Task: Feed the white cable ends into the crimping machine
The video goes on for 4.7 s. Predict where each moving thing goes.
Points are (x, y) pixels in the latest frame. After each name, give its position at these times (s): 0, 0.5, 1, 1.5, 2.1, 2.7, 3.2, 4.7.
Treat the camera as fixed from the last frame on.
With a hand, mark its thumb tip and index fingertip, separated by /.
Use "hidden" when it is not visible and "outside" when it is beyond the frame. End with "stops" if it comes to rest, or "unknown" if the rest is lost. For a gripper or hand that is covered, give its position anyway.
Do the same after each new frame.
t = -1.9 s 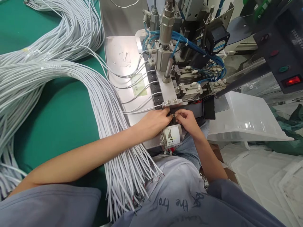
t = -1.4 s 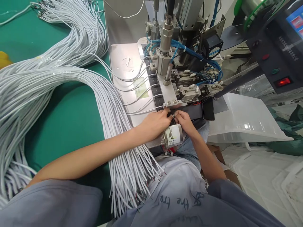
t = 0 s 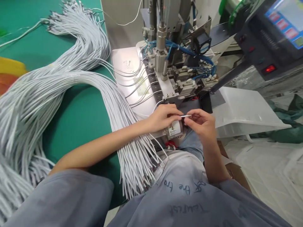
white cable: (185, 116) (182, 115) (182, 114) (180, 112) (174, 107) (173, 108) (173, 107) (163, 102)
left hand: (183, 117)/(184, 117) (182, 116)/(183, 118) (180, 115)/(180, 121) (177, 113)/(180, 117) (168, 111)/(166, 114) (164, 115)/(170, 112) (165, 115)/(170, 111) (154, 107)/(156, 110)
right hand: (186, 119)/(188, 115) (184, 113)/(182, 114) (184, 113)/(183, 116) (182, 112)/(181, 117) (178, 108)/(176, 108) (175, 108)/(175, 111) (177, 108)/(175, 108) (171, 131)/(170, 135)

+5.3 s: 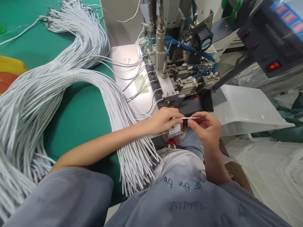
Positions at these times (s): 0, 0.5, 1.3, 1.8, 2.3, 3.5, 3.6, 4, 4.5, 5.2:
white cable: (188, 118) (185, 116) (183, 115) (182, 114) (179, 112) (173, 106) (172, 106) (173, 106) (173, 106) (171, 108)
left hand: (184, 122)/(187, 121) (185, 119)/(184, 122) (182, 117)/(181, 122) (180, 116)/(180, 120) (179, 115)/(178, 119) (165, 112)/(167, 114) (164, 113)/(166, 114) (164, 114)/(170, 111) (164, 114)/(170, 111) (158, 114)/(159, 117)
right hand: (190, 120)/(191, 118) (185, 116)/(186, 111) (184, 115)/(182, 118) (185, 113)/(181, 115) (182, 109)/(180, 116) (179, 105)/(176, 109) (177, 106)/(175, 109) (175, 106)/(175, 110) (175, 106)/(176, 110) (173, 104)/(176, 110)

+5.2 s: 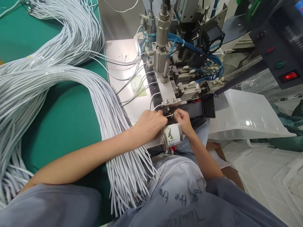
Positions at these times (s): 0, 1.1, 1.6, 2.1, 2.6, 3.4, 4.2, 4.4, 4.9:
white cable: (170, 116) (158, 106) stops
white cable: hidden hidden (186, 127) (183, 129) (181, 126) (178, 123) (172, 114) stops
left hand: (156, 122)/(157, 125) (192, 162)/(182, 156) (181, 129)/(181, 128) (181, 131)/(184, 131) (177, 128)/(181, 130) (172, 123)/(175, 124) (164, 119)/(165, 120) (163, 121)/(169, 117) (162, 121)/(169, 116)
right hand: (173, 111)/(176, 118) (159, 156)/(154, 159) (183, 128)/(184, 126) (186, 128)/(180, 127) (182, 126)/(180, 128) (181, 123)/(180, 131) (176, 114)/(174, 116) stops

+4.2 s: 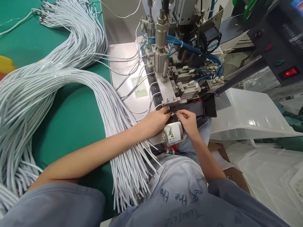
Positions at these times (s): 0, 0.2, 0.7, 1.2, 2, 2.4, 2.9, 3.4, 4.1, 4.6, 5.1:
bundle of white cables: (96, 83) (96, 83) (96, 83) (96, 83) (96, 83) (96, 83) (96, 83) (94, 85) (85, 78) (94, 82) (90, 80)
white cable: (172, 113) (172, 113) (172, 112) (171, 115) (157, 109) (157, 109) (157, 109) (157, 109) hidden hidden hidden
left hand: (164, 118)/(166, 119) (163, 120)/(170, 116) (163, 120)/(170, 115) (160, 120)/(163, 120) (174, 128)/(172, 130) (183, 135)/(188, 132) (182, 131)/(182, 128) (78, 83)/(93, 79) (70, 82)/(86, 74) (83, 89)/(92, 80) (72, 82)/(89, 74)
right hand: (177, 113)/(175, 115) (175, 113)/(175, 115) (175, 113)/(175, 116) (173, 111)/(177, 116) (152, 139)/(146, 137) (160, 140)/(150, 132) (176, 130)/(179, 127) (158, 156)/(148, 149) (121, 86)/(120, 84) (129, 104)/(125, 103) (115, 88)/(113, 88)

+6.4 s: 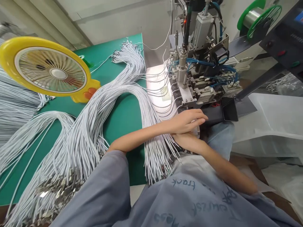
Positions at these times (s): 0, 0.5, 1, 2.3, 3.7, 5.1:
white cable: hidden (197, 112) (193, 110) (194, 111) (190, 109) (179, 104)
left hand: (204, 119)/(209, 121) (192, 112)/(197, 113) (191, 114)/(193, 115) (188, 111)/(189, 114) (183, 115)/(188, 113) (197, 121)/(196, 122)

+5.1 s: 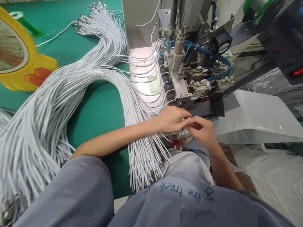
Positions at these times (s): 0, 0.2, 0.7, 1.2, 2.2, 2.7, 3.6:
white cable: (187, 120) (192, 115) (190, 111) (188, 111) (189, 108) (188, 108) (183, 108)
left hand: (192, 121)/(190, 121) (191, 115)/(191, 116) (187, 113)/(187, 116) (187, 113)/(187, 116) (187, 111)/(187, 116) (184, 107)/(181, 112) (177, 111)/(177, 113)
right hand: (184, 126)/(184, 127) (187, 116)/(189, 115) (190, 112)/(189, 113) (189, 109)/(185, 111) (189, 109)/(187, 112) (190, 107)/(190, 115) (188, 108)/(186, 112)

